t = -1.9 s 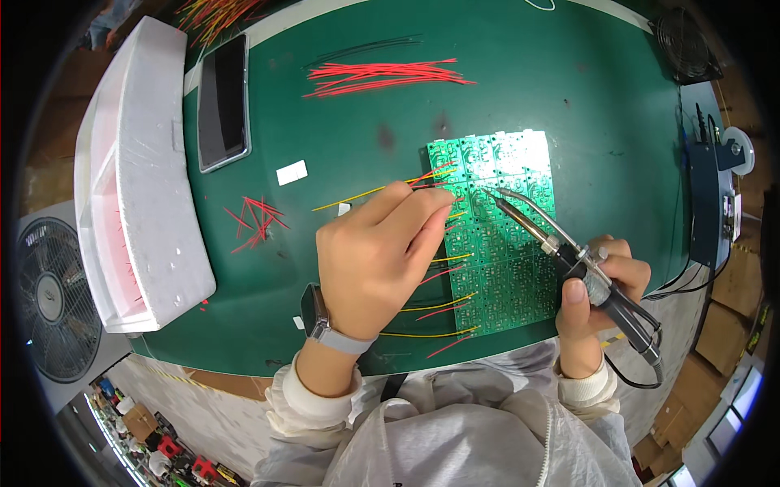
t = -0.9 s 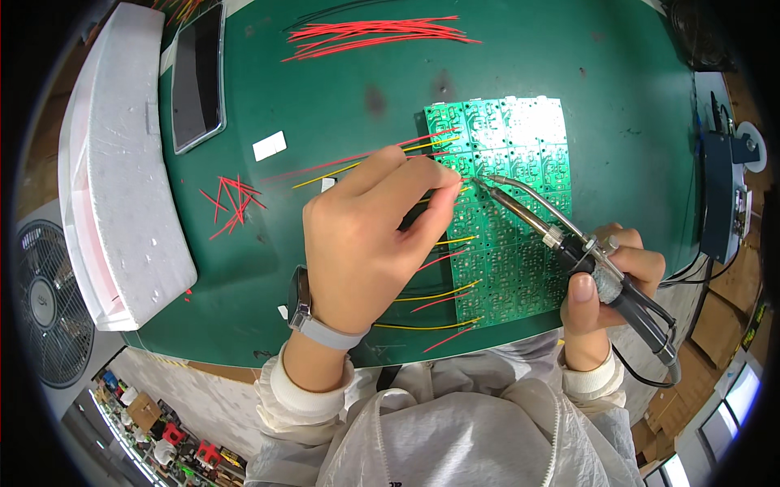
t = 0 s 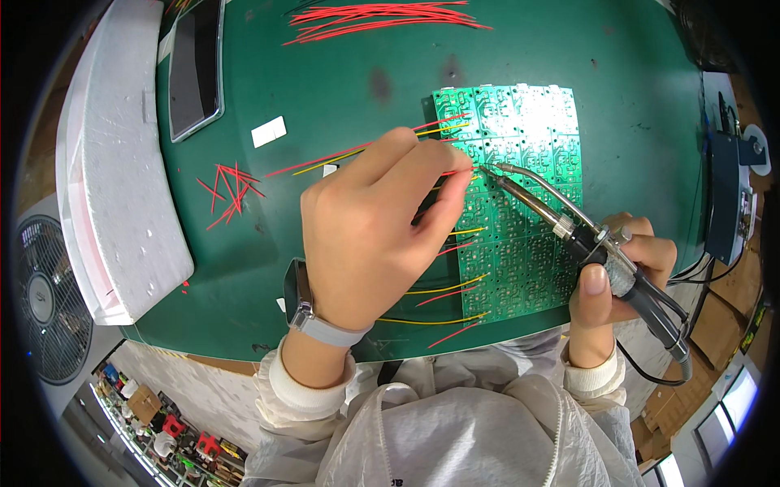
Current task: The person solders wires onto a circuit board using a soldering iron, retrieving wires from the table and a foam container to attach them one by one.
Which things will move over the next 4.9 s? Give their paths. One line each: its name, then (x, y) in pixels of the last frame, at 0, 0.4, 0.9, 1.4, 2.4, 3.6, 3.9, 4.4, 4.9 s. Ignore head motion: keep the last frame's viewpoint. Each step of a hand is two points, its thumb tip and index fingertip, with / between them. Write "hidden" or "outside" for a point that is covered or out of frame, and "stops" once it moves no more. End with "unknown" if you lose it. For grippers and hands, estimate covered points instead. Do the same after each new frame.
soldering iron with solder feed tube: (597, 254) (596, 255) (600, 262) (620, 244) (661, 225) (593, 247) (589, 248) stops
long red wire: (453, 173) (472, 174) (472, 172) (461, 169) (354, 131) stops
long red wire: hidden hidden hidden hidden hidden (447, 161) (444, 162) (442, 162) (305, 189)
left hand: (442, 175)/(446, 165) (446, 174)/(448, 167) (444, 176)/(446, 169) (446, 182)/(454, 166) outside (440, 166)/(443, 151) (438, 168)/(441, 154) (440, 168)/(441, 160) (434, 162)/(442, 154)
right hand: (575, 270)/(623, 246) (574, 274)/(624, 249) (582, 282)/(635, 262) (605, 266)/(653, 250) (666, 235)/(677, 229) (572, 260)/(624, 241) (570, 261)/(620, 241) (563, 260)/(617, 241) (567, 258)/(615, 237)

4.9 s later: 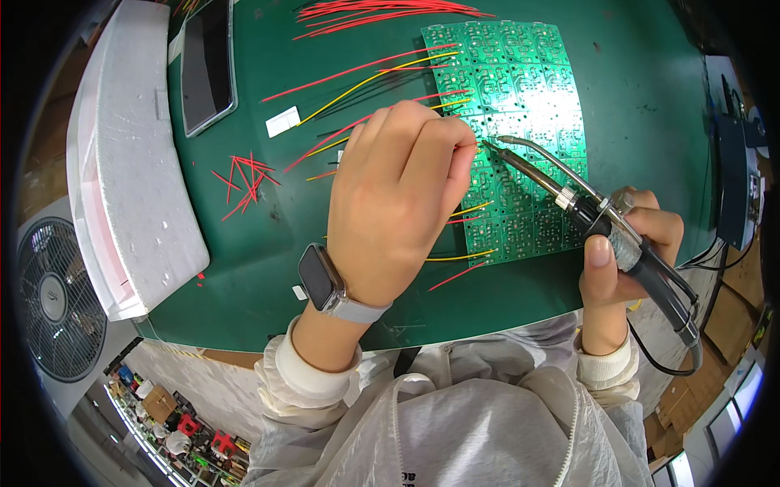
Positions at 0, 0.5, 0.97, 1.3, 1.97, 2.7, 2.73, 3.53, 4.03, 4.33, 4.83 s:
soldering iron with solder feed tube: (600, 224) (602, 222) (630, 230) (640, 215) (631, 217) (640, 245) (637, 248) (607, 267) stops
long red wire: (321, 177) (321, 174) (321, 170) (310, 176) (393, 149) stops
long red wire: hidden hidden hidden hidden hidden (480, 184) (480, 190) (463, 199) (463, 198) (469, 198) (471, 198)
left hand: (448, 147)/(456, 137) (453, 148)/(464, 140) (453, 148)/(464, 140) (452, 148)/(461, 137) outside (458, 193)/(460, 183) (459, 198)/(461, 189) (460, 198)/(465, 191) stops
right hand: (583, 238)/(629, 216) (587, 238)/(632, 212) (622, 248)/(657, 226) (644, 233)/(667, 217) (622, 236)/(659, 217) (632, 262)/(665, 241) (630, 268)/(664, 246) (596, 286)/(638, 263) (592, 288)/(637, 262) (590, 292)/(637, 266) (593, 296)/(638, 268)

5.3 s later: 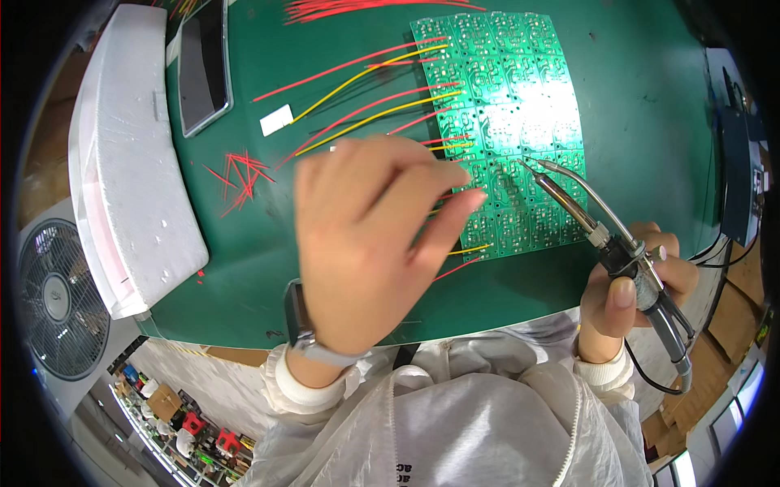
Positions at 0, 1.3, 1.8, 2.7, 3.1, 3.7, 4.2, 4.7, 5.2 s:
soldering iron with solder feed tube: (622, 262) (620, 281) (603, 309) (602, 308) (604, 307) (605, 306) (603, 310) (603, 311) (640, 286)
long red wire: hidden (335, 267) (349, 268) (450, 246) (457, 247) (457, 244) (463, 242) (467, 243) (474, 240)
left hand: (433, 187)/(437, 174) (459, 252)/(469, 240) (462, 244)/(470, 233) (468, 243)/(471, 235) (469, 242)/(476, 235) (472, 248)/(478, 234) (476, 242)/(483, 233) (480, 239)/(486, 235) (482, 239)/(488, 234)
right hand: (608, 287)/(653, 264) (600, 305)/(653, 281) (584, 332)/(632, 308) (585, 329)/(632, 302) unknown

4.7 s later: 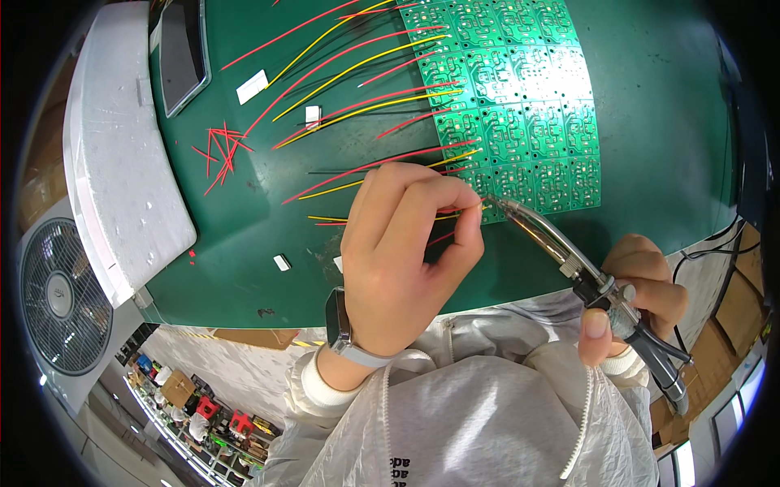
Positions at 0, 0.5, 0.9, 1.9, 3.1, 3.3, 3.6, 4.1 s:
soldering iron with solder feed tube: (597, 293) (644, 266) (653, 233) (661, 205) (619, 71) (617, 73) (609, 71) (606, 71)
long red wire: (446, 212) (453, 209) (453, 211) (409, 230) stops
short red wire: hidden hidden hidden hidden (418, 23) (422, 24) (443, 18) (441, 15)
left hand: (457, 207)/(460, 201) (459, 207)/(462, 201) (455, 205)/(457, 194) (235, 137)/(232, 144) (418, 24)/(412, 14) (418, 23)/(410, 16) (414, 22)/(410, 18) (424, 12)/(420, 4)
right hand: (576, 316)/(629, 287) (643, 297)/(674, 261) (658, 261)/(683, 238) (667, 221)/(681, 209) (616, 68)/(646, 67) (616, 70)/(645, 68) stops

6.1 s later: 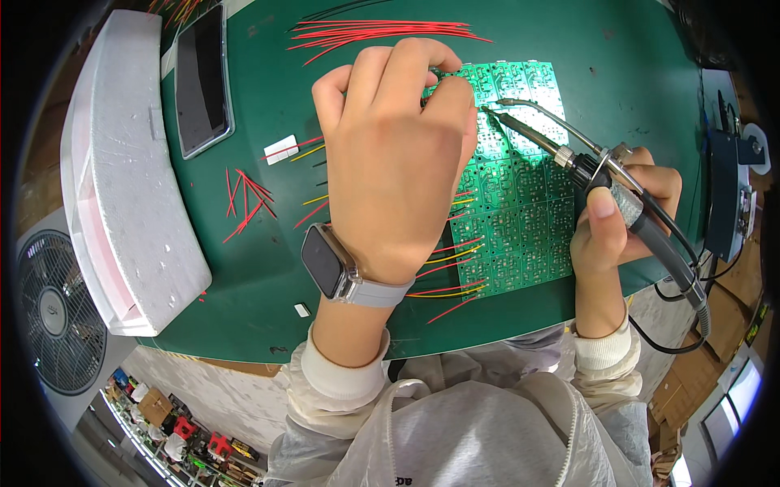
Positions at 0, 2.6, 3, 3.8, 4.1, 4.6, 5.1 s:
soldering iron with solder feed tube: (597, 181) (601, 179) (630, 159) (663, 103) (651, 113) (651, 122) (646, 121)
short red wire: hidden (481, 107) (473, 108) (459, 108) stops
right hand: (602, 191)/(628, 170) (605, 190)/(635, 173) (639, 173)/(653, 161) (659, 118)/(671, 109) (644, 125)/(663, 114) (650, 131)/(664, 122) (635, 135)/(662, 125)

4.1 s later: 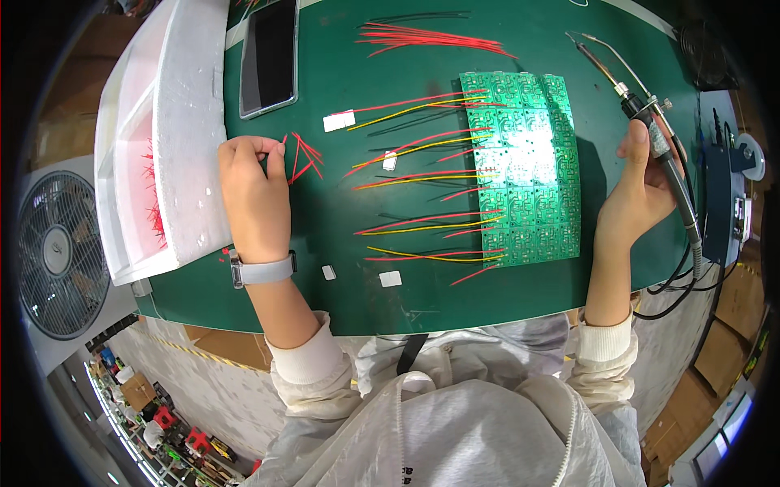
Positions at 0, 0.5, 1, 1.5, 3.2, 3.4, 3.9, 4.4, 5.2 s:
soldering iron with solder feed tube: (639, 114) (638, 120) (633, 119) (629, 122) (601, 212) (599, 210) (598, 210) (597, 215) (593, 216)
short red wire: (284, 141) (286, 142) (277, 141) (293, 128) (509, 146) stops
left hand: (276, 145)/(268, 145) (277, 146)/(268, 146) (268, 147)/(265, 149) (286, 133)/(282, 134) (485, 153)/(492, 142) stops
right hand: (633, 122)/(649, 116) (637, 126)/(650, 121) (624, 128)/(648, 124) (631, 130)/(648, 123) (595, 221)/(629, 208) (595, 221)/(628, 207) (592, 218)/(625, 205) (588, 228)/(628, 213) (582, 232)/(626, 215)

